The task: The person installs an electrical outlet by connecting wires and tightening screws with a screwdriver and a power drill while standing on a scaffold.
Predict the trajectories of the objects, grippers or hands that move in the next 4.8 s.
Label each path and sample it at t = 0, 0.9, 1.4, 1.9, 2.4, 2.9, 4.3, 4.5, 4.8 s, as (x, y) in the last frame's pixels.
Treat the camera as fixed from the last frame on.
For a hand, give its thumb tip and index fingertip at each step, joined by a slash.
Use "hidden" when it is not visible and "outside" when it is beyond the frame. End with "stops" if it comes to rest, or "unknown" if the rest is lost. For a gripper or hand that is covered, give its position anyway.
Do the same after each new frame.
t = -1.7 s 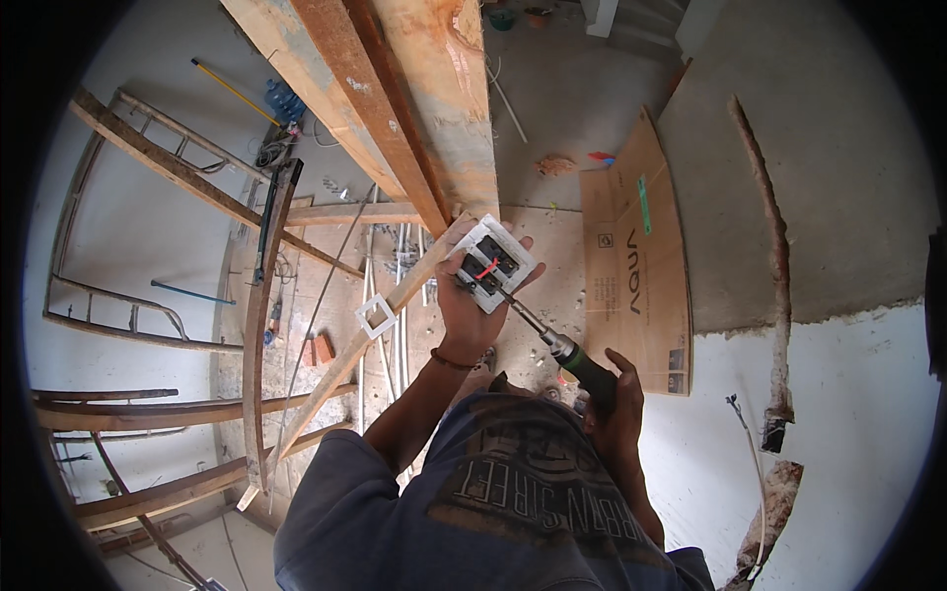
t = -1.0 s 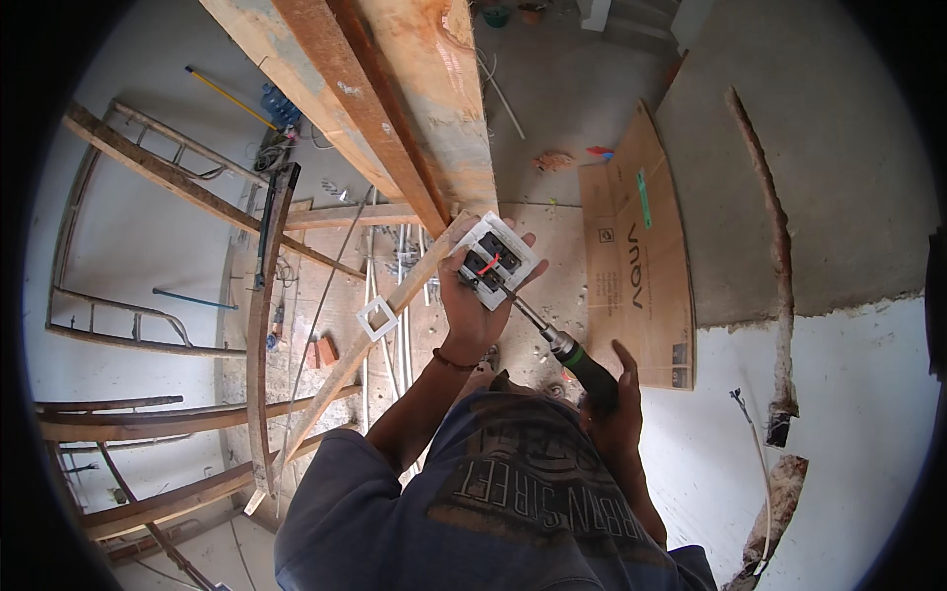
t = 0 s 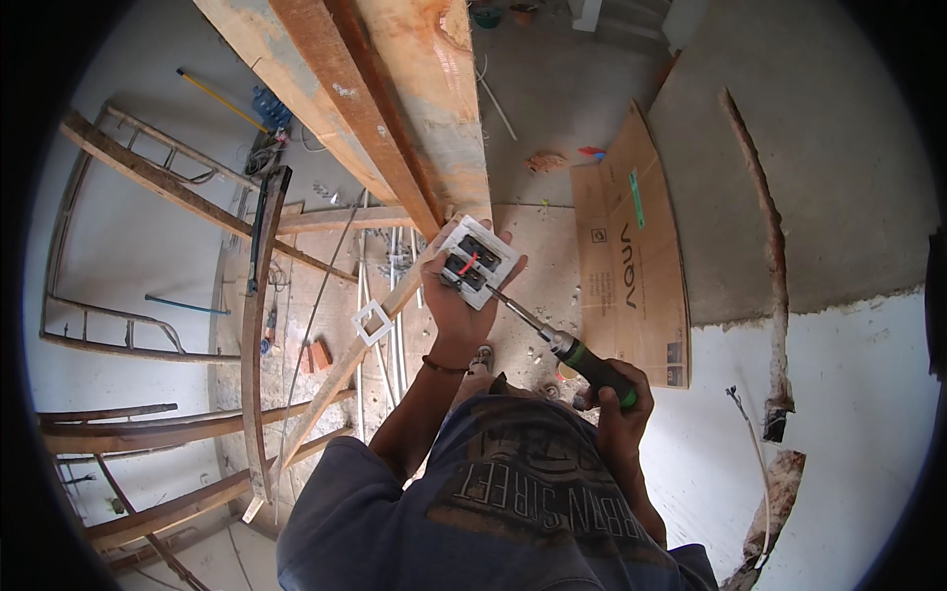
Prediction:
white double light switch: (473, 262) (485, 268) (485, 270) (488, 269) (487, 274) (490, 273) (495, 329) (513, 362) (518, 365)
green and black screwdriver: (570, 350) (584, 343) (583, 343) (581, 341) (579, 346) (582, 345) (580, 374) (533, 387) (529, 386)
left hand: (441, 251)/(461, 220) (449, 255)/(473, 225) (451, 257)/(472, 226) (455, 258)/(476, 228) (456, 261)/(479, 231) (461, 261)/(483, 234) (482, 303)/(511, 304) (502, 351)/(515, 352) (513, 361)/(526, 370)
right hand: (603, 385)/(613, 358) (614, 382)/(624, 360) (628, 377)/(625, 352) (644, 374)/(640, 339) (640, 372)/(620, 348) (630, 377)/(628, 346) (559, 386)/(577, 364) (524, 401)/(540, 374) (525, 405)/(539, 378)

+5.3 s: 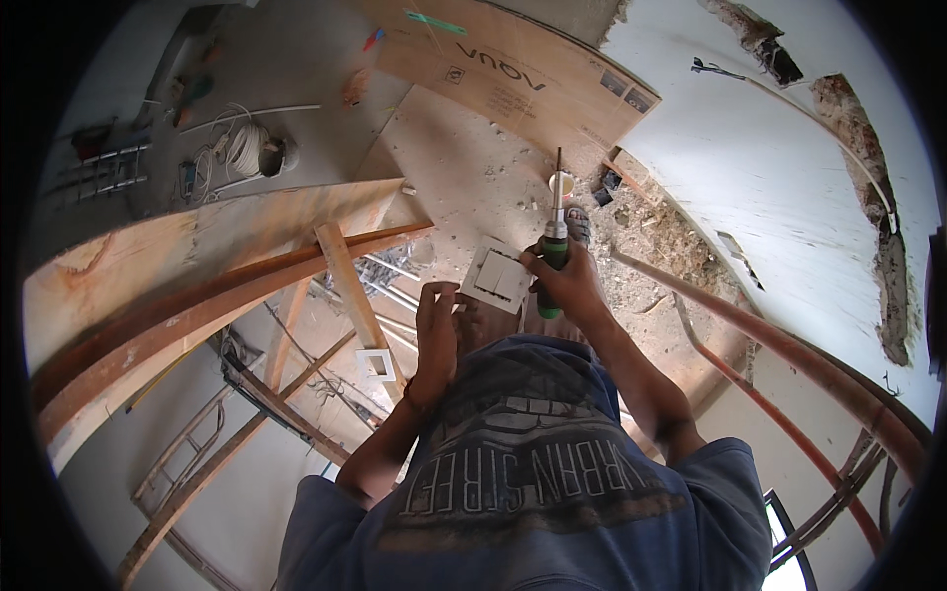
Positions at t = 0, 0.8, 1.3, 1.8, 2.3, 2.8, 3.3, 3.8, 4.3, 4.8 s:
white double light switch: (497, 278) (494, 306) (509, 302) (515, 300) (561, 299) (565, 312) (574, 310) (573, 301) stops
green and black screwdriver: (555, 242) (531, 265) (549, 263) (548, 265) (593, 271) (595, 291) (603, 290) (603, 279) stops
left hand: (447, 285)/(459, 285) (470, 300)/(464, 303) (486, 295)/(488, 288) (495, 293)/(496, 290) (543, 294)/(542, 295) (549, 307)/(543, 315) (560, 305)/(556, 307) (557, 296)/(554, 297) (558, 289)/(554, 293) (555, 287)/(553, 292)
right hand: (524, 255)/(535, 251) (511, 288)/(524, 270) (528, 285)/(541, 269) (533, 281)/(547, 265) (579, 279)/(587, 275) (582, 297)/(588, 298) (590, 293)/(596, 296) (589, 284)/(595, 285) (592, 278)/(597, 279) (588, 277)/(595, 274)

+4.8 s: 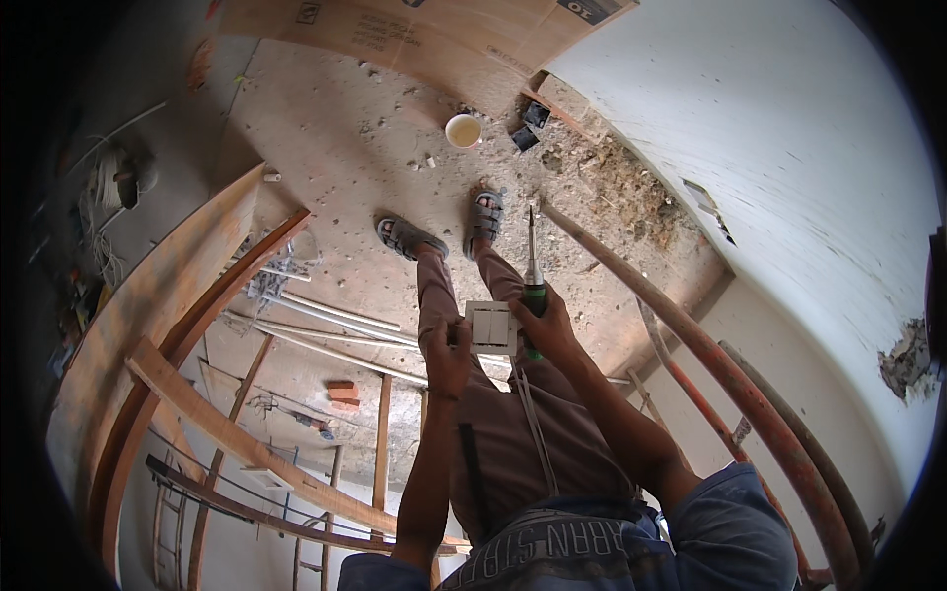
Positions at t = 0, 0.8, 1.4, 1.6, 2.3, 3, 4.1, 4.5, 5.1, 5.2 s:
white double light switch: (491, 328) (491, 322) (461, 269) (463, 260) (475, 273) (462, 258) (453, 267) (449, 265) (454, 260) (456, 263)
green and black screwdriver: (534, 291) (528, 292) (495, 253) (499, 245) (500, 246) (492, 222) (474, 231) (476, 202) (482, 172) (486, 169)
left hand: (465, 322)/(463, 326) (462, 317)/(455, 312) (587, 410)/(602, 378) (512, 345)/(511, 322) (453, 269)/(444, 262) (443, 260)/(441, 256) (438, 272)/(435, 269) (432, 272)/(429, 268) (438, 264)/(436, 265) (441, 266)/(437, 268)
right hand: (513, 303)/(523, 289) (510, 309)/(519, 300) (484, 260)/(491, 252) (486, 254)/(494, 247) (493, 262)/(493, 246) (480, 228)/(488, 226) (475, 240)/(475, 223) (478, 214)/(478, 196) (489, 174)/(488, 163) (502, 161)/(501, 150)

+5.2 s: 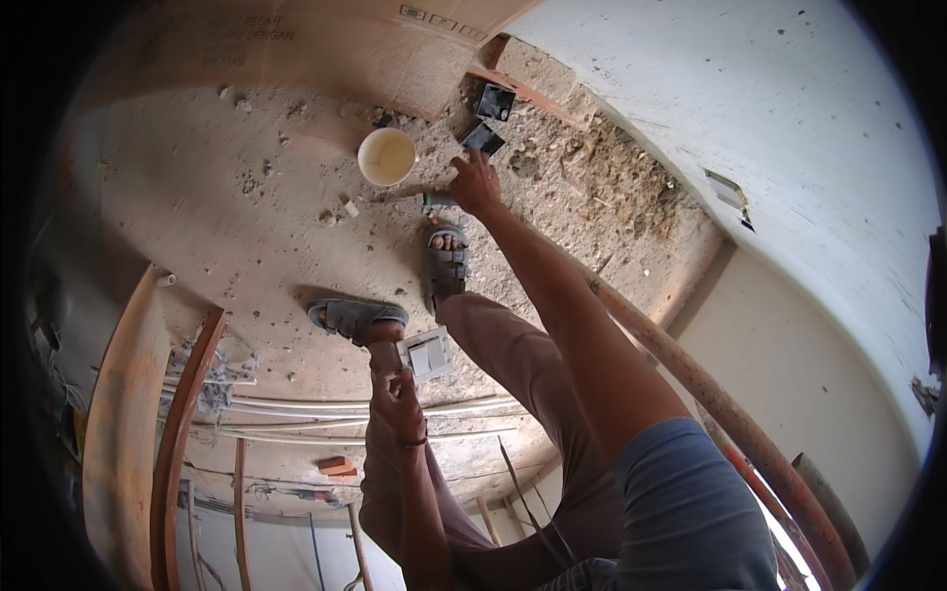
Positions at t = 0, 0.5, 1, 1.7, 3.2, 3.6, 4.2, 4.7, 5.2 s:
white double light switch: (425, 356) (434, 349) (386, 354) (416, 411) outside outside outside outside outside
black square electrical box: (496, 102) (493, 148) (393, 232) (382, 218) stops
black square electrical box: (482, 142) (474, 176) (386, 273) (354, 258) stops
left hand: (405, 369)/(401, 369) (414, 364)/(407, 361) (375, 374)/(370, 365) (405, 426)/(394, 412) (437, 512)/(451, 497) (441, 530)/(428, 513) (410, 484)/(421, 472) (405, 518)/(410, 502) outside
right hand: (457, 180)/(452, 164) (480, 181)/(476, 171) (395, 261)/(390, 258) (454, 358)/(442, 361) outside outside outside outside (349, 507)/(353, 490)

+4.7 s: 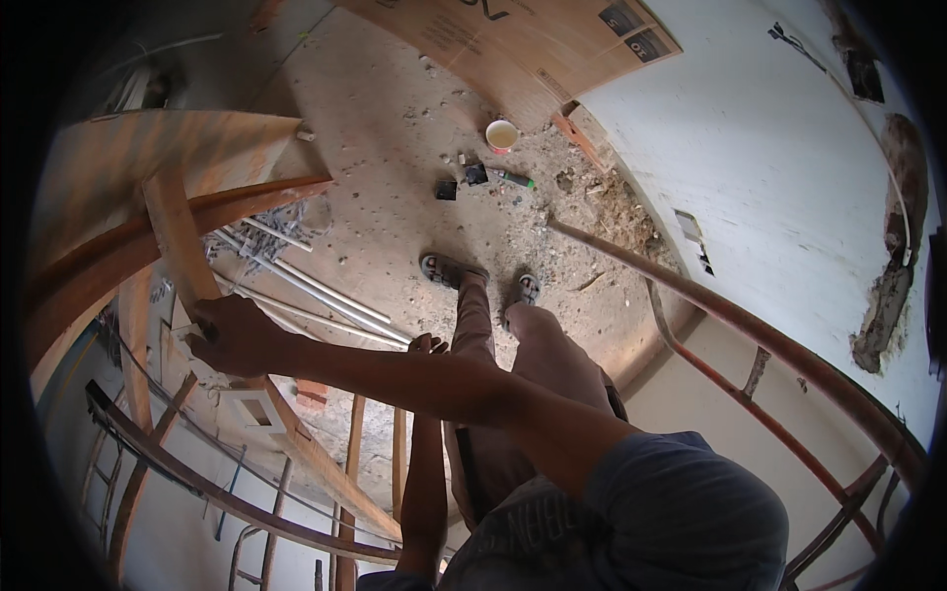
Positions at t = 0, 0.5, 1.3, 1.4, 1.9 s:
left hand: (419, 336)/(424, 335) (344, 317)/(363, 314) (720, 480)/(710, 489) (734, 463)/(725, 472) (798, 564)/(769, 584)
right hand: (193, 344)/(204, 327) (422, 252)/(422, 254) (511, 316)/(511, 314) (524, 311)/(522, 309) (520, 318)/(518, 314)

